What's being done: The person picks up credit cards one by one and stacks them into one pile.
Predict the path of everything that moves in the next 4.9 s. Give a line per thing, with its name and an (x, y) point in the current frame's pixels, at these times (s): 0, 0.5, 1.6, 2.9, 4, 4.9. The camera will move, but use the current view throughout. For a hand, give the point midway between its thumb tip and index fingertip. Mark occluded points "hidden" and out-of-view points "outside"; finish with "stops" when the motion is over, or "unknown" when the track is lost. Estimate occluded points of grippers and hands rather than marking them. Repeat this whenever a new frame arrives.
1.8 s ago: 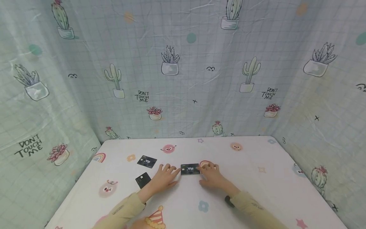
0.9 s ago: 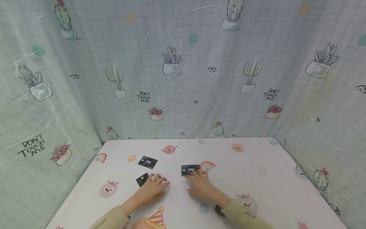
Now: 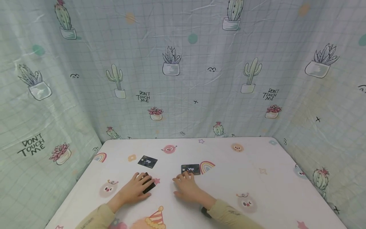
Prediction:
left hand: (151, 188) (147, 185) (142, 183) (147, 188) (147, 185) (148, 185)
right hand: (172, 187) (165, 187) (152, 194) (158, 184) stops

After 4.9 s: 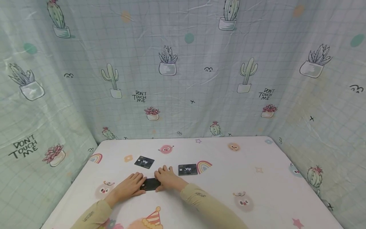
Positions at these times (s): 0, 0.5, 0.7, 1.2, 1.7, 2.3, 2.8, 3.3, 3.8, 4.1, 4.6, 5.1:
plain black card: (150, 184) (151, 184) (150, 184) (151, 184) (150, 184) (150, 184) (151, 184) (152, 185) (156, 185) (160, 186) (167, 185) (175, 184)
left hand: (145, 186) (144, 186) (145, 186) (145, 186) (146, 185) (146, 185) (146, 185) (146, 186) (150, 187) (153, 187) (161, 187) (168, 185)
right hand: (155, 186) (154, 186) (154, 186) (153, 186) (154, 186) (154, 186) (155, 185) (156, 185) (159, 186) (162, 187) (170, 186) (178, 185)

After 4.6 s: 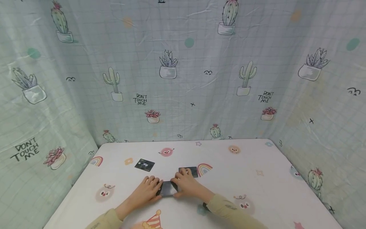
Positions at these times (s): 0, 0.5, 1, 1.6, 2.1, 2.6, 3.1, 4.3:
plain black card: (168, 188) (175, 187) (181, 186) (186, 183) (186, 177) (189, 172) stops
left hand: (161, 190) (168, 188) (174, 186) (177, 184) (178, 178) (180, 173) (182, 170) (182, 171)
right hand: (170, 189) (178, 188) (183, 186) (190, 183) (192, 177) (193, 172) stops

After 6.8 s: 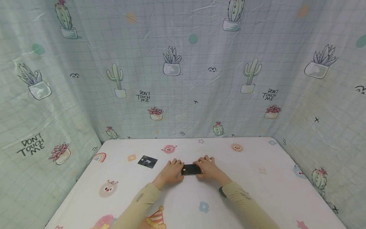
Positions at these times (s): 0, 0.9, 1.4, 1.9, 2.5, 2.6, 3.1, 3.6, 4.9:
left hand: (183, 170) (175, 170) (159, 165) (151, 161) (144, 160) (144, 160) (145, 162) (147, 164) (147, 165)
right hand: (194, 170) (185, 169) (176, 168) (167, 165) (156, 165) (154, 166) (153, 169) (156, 167) (155, 166)

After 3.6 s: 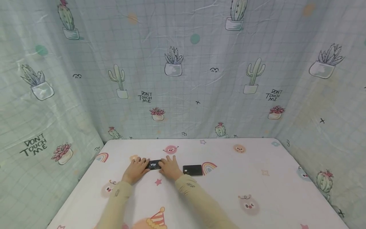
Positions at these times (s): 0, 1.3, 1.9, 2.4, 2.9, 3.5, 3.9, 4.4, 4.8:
black VIP card: (153, 164) (154, 165) (153, 166) (155, 165) (159, 165) (161, 168) (162, 170) (166, 173) (169, 173)
left hand: (148, 165) (148, 166) (149, 166) (150, 166) (153, 166) (155, 169) (156, 171) (160, 174) (164, 174)
right hand: (158, 168) (156, 167) (156, 167) (158, 166) (162, 165) (164, 167) (165, 170) (169, 173) (172, 174)

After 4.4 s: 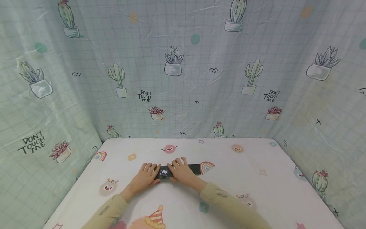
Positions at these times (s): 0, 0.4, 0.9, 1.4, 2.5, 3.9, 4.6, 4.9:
black VIP card: (165, 172) (168, 172) (175, 175) (181, 175) (187, 171) (192, 169) stops
left hand: (158, 173) (162, 173) (169, 175) (175, 176) (180, 173) (184, 170) stops
right hand: (167, 172) (171, 173) (177, 175) (183, 175) (191, 172) (196, 170) stops

